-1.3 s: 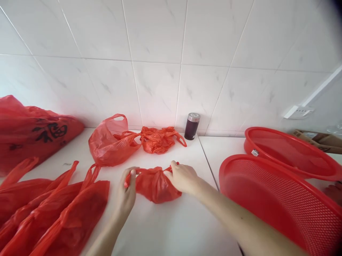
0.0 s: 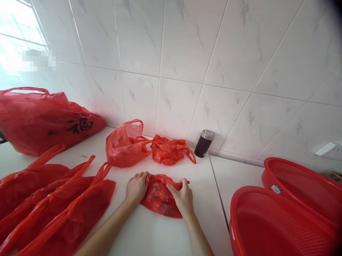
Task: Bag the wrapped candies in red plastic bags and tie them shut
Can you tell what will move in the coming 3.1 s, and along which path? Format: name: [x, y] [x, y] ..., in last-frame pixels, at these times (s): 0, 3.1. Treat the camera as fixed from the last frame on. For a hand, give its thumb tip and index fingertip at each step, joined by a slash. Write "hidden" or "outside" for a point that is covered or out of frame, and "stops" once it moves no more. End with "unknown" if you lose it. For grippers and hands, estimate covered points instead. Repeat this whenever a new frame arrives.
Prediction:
left hand: [150, 179]/[148, 178] outside
right hand: [169, 184]/[177, 186] outside

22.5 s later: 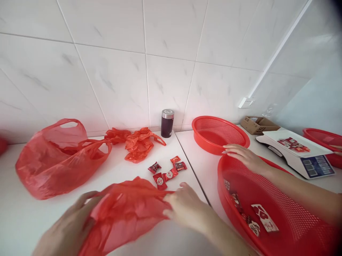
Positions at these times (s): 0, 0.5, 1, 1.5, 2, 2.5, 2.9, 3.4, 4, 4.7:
red plastic bag: [128, 212] [128, 218] [127, 224] [127, 231] outside [135, 214] [136, 217] [136, 218] [146, 213] [116, 190]
handful of wrapped candies: [168, 171] [161, 174] [159, 172] [161, 164] [124, 212] [137, 212] [136, 218] [138, 216] hidden hidden
right hand: [163, 218]/[164, 218] [150, 182]/[153, 161] [157, 170]/[156, 167] [159, 165]/[158, 165] [112, 222]/[115, 217] [168, 228]/[159, 216] [194, 196]/[187, 202] [181, 181]/[177, 183] [179, 122]/[179, 121] [129, 146]/[131, 149]

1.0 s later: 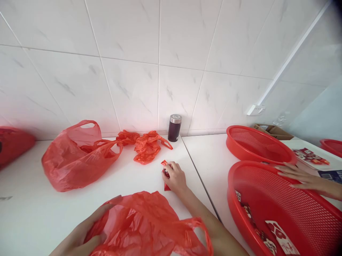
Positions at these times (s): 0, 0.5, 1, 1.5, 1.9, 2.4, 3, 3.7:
red plastic bag: [137, 220] [136, 227] [144, 250] [144, 210] [146, 212] [147, 213] [161, 204] [133, 183]
handful of wrapped candies: [166, 174] [168, 166] [136, 206] [146, 209] [146, 214] [148, 212] hidden hidden
right hand: [164, 172]/[163, 168] [167, 167]/[165, 167] [126, 215]/[128, 211] [175, 227]/[167, 215] [202, 198]/[194, 204] [191, 181]/[187, 183] [189, 126]/[189, 125] [145, 145]/[146, 148]

